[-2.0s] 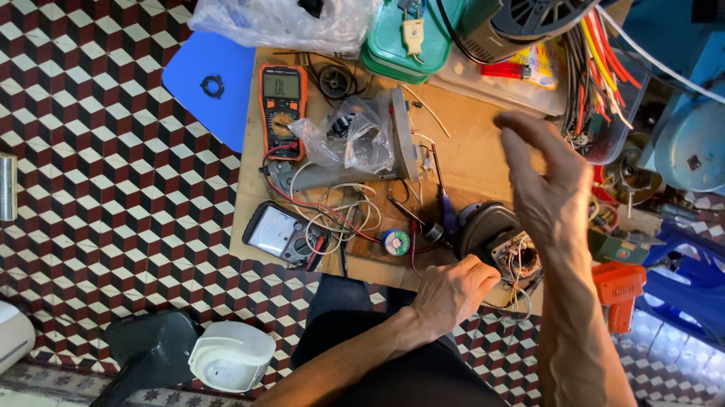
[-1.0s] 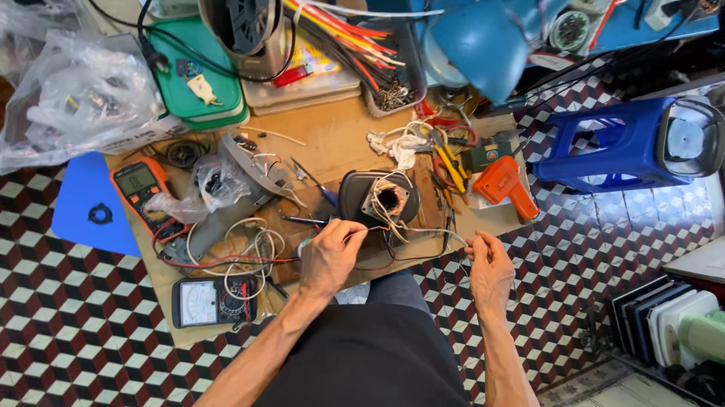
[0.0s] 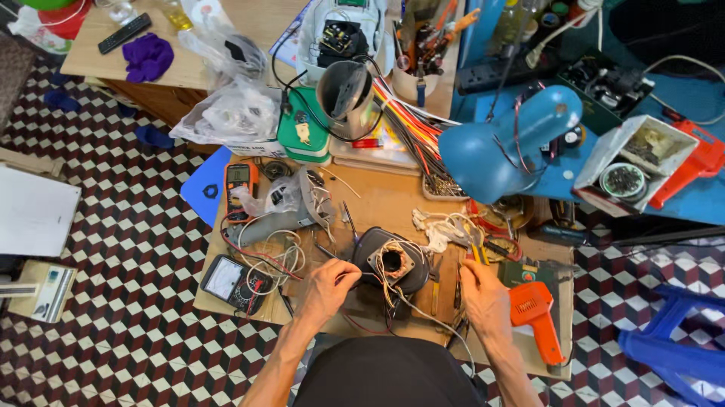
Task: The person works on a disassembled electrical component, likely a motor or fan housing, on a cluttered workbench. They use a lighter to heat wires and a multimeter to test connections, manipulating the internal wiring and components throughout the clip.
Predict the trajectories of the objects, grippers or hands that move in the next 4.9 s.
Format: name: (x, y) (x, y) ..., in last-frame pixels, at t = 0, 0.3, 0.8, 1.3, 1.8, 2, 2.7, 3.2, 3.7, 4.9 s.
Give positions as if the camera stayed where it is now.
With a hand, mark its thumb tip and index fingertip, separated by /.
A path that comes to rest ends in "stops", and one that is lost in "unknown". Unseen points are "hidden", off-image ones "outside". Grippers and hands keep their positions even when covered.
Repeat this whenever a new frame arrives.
red lighter: (366, 144) (366, 144) (361, 147) (479, 325) (369, 355) (364, 353) (366, 339) (373, 346) (380, 342) (363, 365)
thin red and white motor lead wire: (372, 275) (373, 274) (381, 287) (385, 304) (377, 319) (374, 321) (372, 319) (381, 333) (383, 336) (390, 329)
left hand: (356, 273)/(356, 271) (360, 274)/(360, 274) (370, 286)/(368, 287) (372, 302)/(372, 300) (362, 320)/(362, 317) (360, 321)/(360, 317) (359, 320)/(357, 319) (368, 336)/(369, 344) (372, 340)/(376, 347) (377, 328)/(378, 333)
right hand: (463, 269)/(463, 260) (390, 181)/(394, 172) (364, 149)/(365, 141) (494, 344)/(487, 324) (373, 346)/(373, 334) (381, 337)/(367, 332) (381, 329)/(366, 327) (390, 336)/(373, 345) (382, 343)/(383, 338) (390, 350)/(378, 340)

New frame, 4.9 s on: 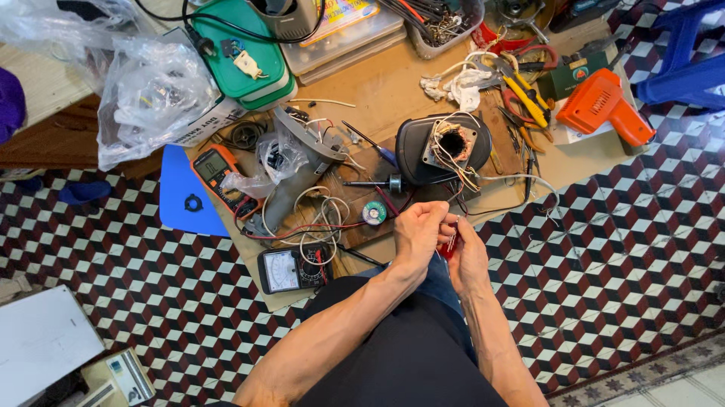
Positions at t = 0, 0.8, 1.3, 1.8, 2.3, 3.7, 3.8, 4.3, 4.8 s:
red lighter: (446, 245) (466, 200) (452, 189) (456, 186) (456, 185) hidden hidden hidden hidden
small beige box with knob: hidden hidden hidden hidden hidden outside outside (369, 256) (384, 337)
thin red and white motor lead wire: (455, 198) (449, 181) (432, 169) (427, 170) (424, 174) hidden hidden (395, 147) (401, 149)
left hand: (443, 204)/(444, 210) (438, 183)/(440, 182) (420, 176)/(422, 176) (421, 181)/(421, 181) (420, 188)/(418, 189) (375, 106)/(379, 111) (375, 105)/(380, 110) (355, 236)/(344, 199) (391, 164)/(395, 166)
right hand: (462, 218)/(445, 216) (451, 168)/(449, 172) (428, 162)/(427, 167) (435, 160)/(430, 167) (434, 159)/(430, 166) outside unknown

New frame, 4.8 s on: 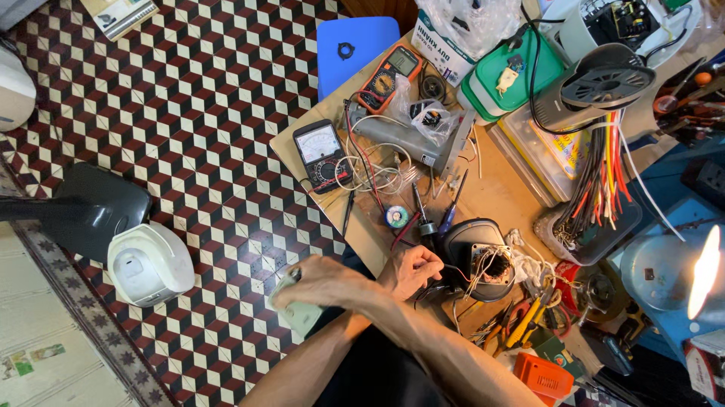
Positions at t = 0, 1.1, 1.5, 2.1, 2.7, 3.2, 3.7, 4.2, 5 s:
red lighter: hidden (429, 339) hidden hidden hidden (403, 334) (401, 321) (402, 321) hidden
small beige box with knob: (294, 303) (415, 265) stops
thin red and white motor lead wire: (454, 269) (433, 299) (432, 296) (432, 295) (433, 302) (428, 307) (425, 311) (425, 315) (433, 326)
left hand: (439, 264)/(435, 266) (417, 295)/(413, 293) (419, 285)/(417, 284) (422, 286)/(420, 285) (423, 294)/(421, 291) (416, 296)/(413, 294) (414, 303)/(409, 301) (415, 308)/(409, 306) (421, 319)/(415, 315)
right hand: (283, 308)/(299, 303) (450, 318)/(442, 308) (446, 309)/(433, 311) (444, 308)/(434, 309) (442, 314)/(435, 311) (427, 327)/(416, 313) (417, 319)/(405, 313) (424, 324)/(408, 319) (375, 289)/(389, 285)

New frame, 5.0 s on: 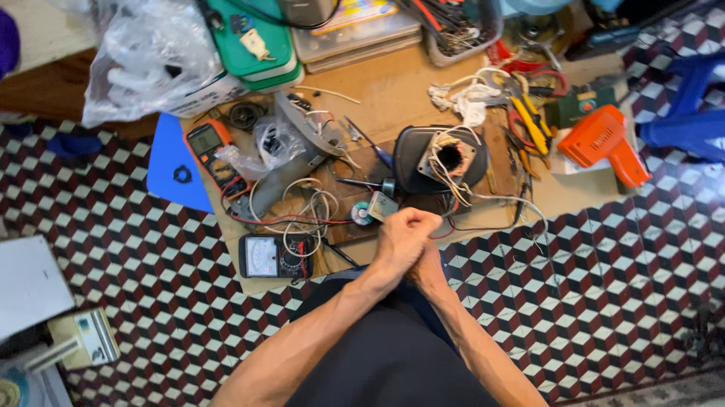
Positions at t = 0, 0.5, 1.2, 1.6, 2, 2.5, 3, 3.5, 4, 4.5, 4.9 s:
red lighter: hidden hidden hidden hidden hidden hidden hidden hidden (440, 240) (430, 233) (427, 233)
small beige box with knob: (382, 207) (376, 206) (375, 204) (365, 217) (321, 271) (261, 376) (299, 285) (361, 187) stops
thin red and white motor lead wire: (450, 210) (466, 209) (469, 205) (471, 201) (473, 184) (465, 191) (458, 197) (450, 203) (429, 202) (436, 212) (435, 210)
left hand: (437, 221)/(433, 222) (456, 219)/(455, 225) (462, 214)/(461, 221) (466, 211)/(466, 216) (476, 195)/(475, 198) (473, 195)/(472, 196) (463, 195)/(458, 201) (442, 212)/(439, 214) (412, 213)/(406, 213) (426, 225)/(424, 229) (422, 225)/(420, 229)
right hand: (393, 245)/(397, 228) (373, 212)/(395, 189) (366, 209)/(389, 193) (357, 215)/(365, 204) (317, 271)/(318, 265) (269, 393)/(260, 373) (283, 289)/(285, 276) (402, 222)/(399, 222) (446, 215)/(430, 222) (444, 218)/(427, 228) (441, 220)/(423, 218)

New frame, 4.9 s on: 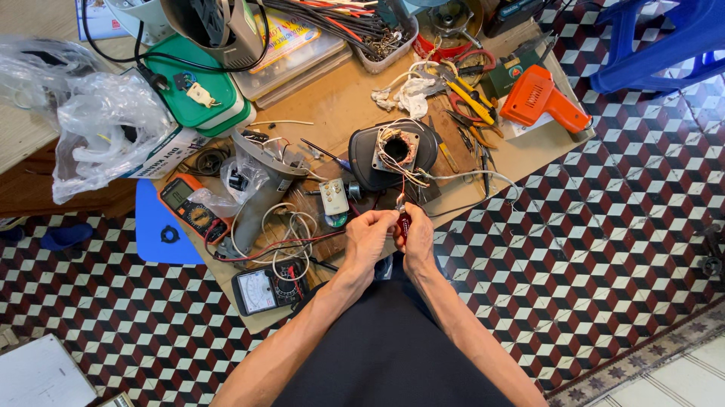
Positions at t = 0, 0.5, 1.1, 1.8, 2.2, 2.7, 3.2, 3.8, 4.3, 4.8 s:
red lighter: (403, 222) (404, 220) (404, 220) (403, 237) (397, 232) stops
thin red and white motor lead wire: (402, 198) (402, 196) (401, 197) (397, 205) (391, 213) stops
left hand: (393, 214)/(394, 219) (392, 214)/(394, 219) (391, 213)/(394, 221) (385, 225)/(394, 228) (380, 233)/(388, 241) stops
right hand: (413, 207)/(396, 210) (412, 204)/(399, 217) (414, 202)/(400, 213) (413, 212)/(396, 228) (401, 212)/(390, 230) stops

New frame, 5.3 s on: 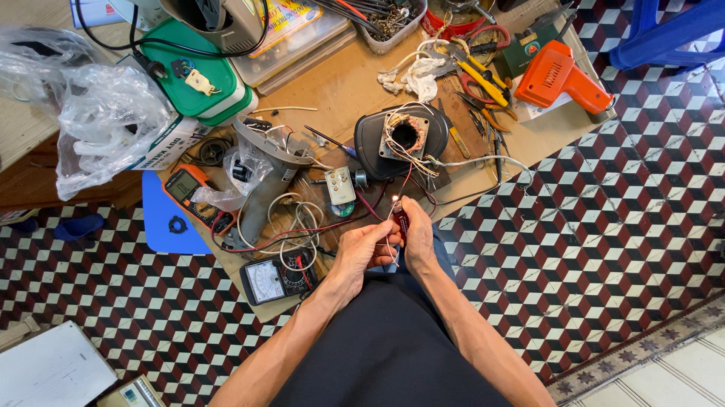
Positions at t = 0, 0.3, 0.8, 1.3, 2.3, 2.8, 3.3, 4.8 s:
red lighter: (401, 219) (409, 225) (425, 225) (418, 223) (414, 202) (413, 201) (471, 165) (310, 95)
small beige box with knob: (339, 187) (339, 187) (339, 187) (339, 187) (339, 187) (339, 187) (339, 187) (307, 166)
thin red and white motor lead wire: (397, 200) (396, 202) (397, 201) (398, 202) (398, 202) (397, 203) (400, 190) (390, 170)
left hand: (387, 222)/(395, 230) (386, 222)/(394, 230) (393, 228)/(388, 229) (395, 230)/(390, 231) (393, 230)/(390, 231) (392, 229)/(389, 229) (388, 216)/(386, 214) (311, 166)/(300, 175)
right hand: (408, 199)/(399, 211) (421, 205)/(409, 224) (436, 206)/(415, 223) (423, 195)/(406, 219) (421, 186)/(409, 196) (424, 184)/(411, 199) (469, 161)/(461, 154) (449, 164)/(440, 161)

